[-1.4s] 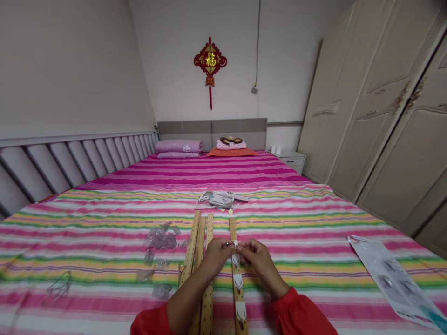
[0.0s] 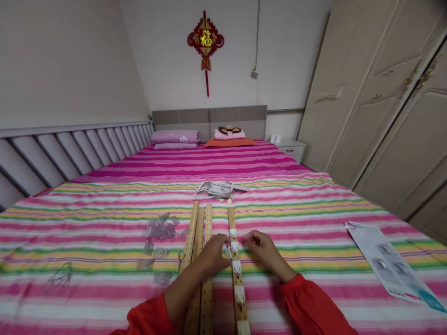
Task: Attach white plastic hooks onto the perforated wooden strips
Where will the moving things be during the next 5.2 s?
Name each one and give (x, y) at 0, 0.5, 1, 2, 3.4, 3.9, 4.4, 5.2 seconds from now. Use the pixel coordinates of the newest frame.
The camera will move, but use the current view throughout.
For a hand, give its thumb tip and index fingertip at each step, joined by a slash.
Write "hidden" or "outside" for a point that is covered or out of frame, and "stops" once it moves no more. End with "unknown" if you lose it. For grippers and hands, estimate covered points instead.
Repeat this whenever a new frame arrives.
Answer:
white plastic hook: (227, 251) (225, 249) (223, 239) (234, 227) (233, 221) (233, 223) (232, 227) (236, 241)
left hand: (229, 261)/(232, 246) (225, 253)/(229, 243) (224, 237)/(223, 230) (233, 226)/(234, 228) (229, 220)/(229, 221) (229, 222)/(228, 223) unknown
right hand: (244, 242)/(245, 242) (241, 241)/(241, 242) (231, 240)/(228, 234) (234, 225)/(234, 224) (234, 217)/(237, 220) (234, 219)/(236, 221) (235, 225)/(236, 228) (239, 239)/(240, 249)

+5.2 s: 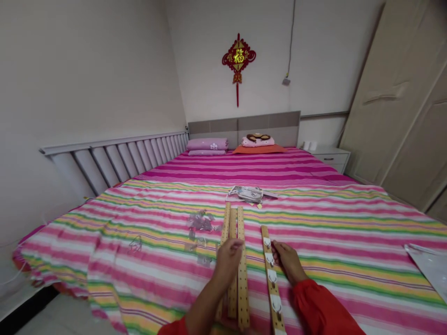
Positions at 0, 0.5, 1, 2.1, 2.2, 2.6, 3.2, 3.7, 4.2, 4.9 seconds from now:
clear adhesive hook: (204, 261) (204, 261) (202, 256) (264, 232) (265, 231) (265, 228) (266, 231) stops
left hand: (240, 246)/(243, 242) (198, 262)/(204, 256) (196, 261)/(201, 261) (258, 233)/(261, 227) (262, 230)/(263, 226) (264, 229)/(263, 223) (262, 231)/(264, 226) (262, 231)/(265, 227) (261, 231)/(268, 230) (271, 230)/(271, 232)
right hand: (271, 239)/(272, 249) (272, 243)/(272, 249) (271, 244)/(272, 249) (269, 235)/(270, 239) (270, 231)/(272, 235) (271, 228)/(272, 229) (269, 229)/(272, 232) (267, 229)/(271, 233) (266, 230)/(261, 226) (269, 228)/(264, 230)

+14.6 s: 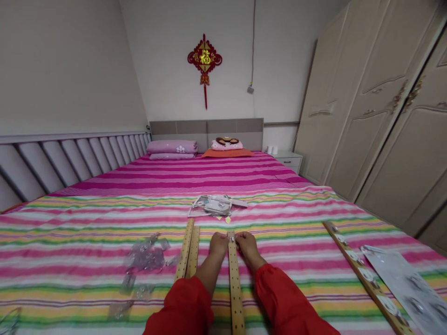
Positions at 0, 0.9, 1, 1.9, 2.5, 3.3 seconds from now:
clear adhesive hook: (171, 262) (171, 262) (171, 263) (175, 264) (216, 308) (232, 298)
left hand: (231, 239)/(229, 240) (206, 250)/(210, 245) (185, 255)/(190, 249) (175, 274)/(176, 251) (219, 325)/(214, 296) (230, 296)/(229, 290)
right hand: (235, 234)/(236, 238) (239, 253)/(240, 255) (240, 260)/(241, 260) (242, 289)/(245, 292) outside (239, 299)/(242, 310)

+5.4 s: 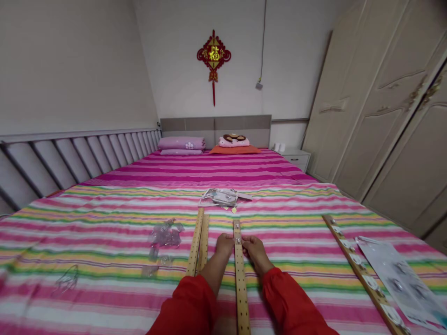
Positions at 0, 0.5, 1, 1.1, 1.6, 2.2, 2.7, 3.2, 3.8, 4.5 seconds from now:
clear adhesive hook: (149, 271) (149, 271) (149, 271) (149, 271) (146, 275) (171, 318) (221, 332) (234, 334) outside outside
left hand: (237, 228)/(235, 226) (239, 246)/(236, 243) (150, 280)/(148, 272) (151, 280)/(140, 270) (152, 275)/(141, 267) outside/(177, 303) (214, 313)/(230, 327) outside outside outside/(232, 327)
right hand: (239, 240)/(242, 240) (241, 246)/(244, 249) (252, 296)/(251, 297) (252, 303)/(252, 304) (259, 320)/(257, 316) (238, 334)/outside outside outside outside/(240, 326) outside

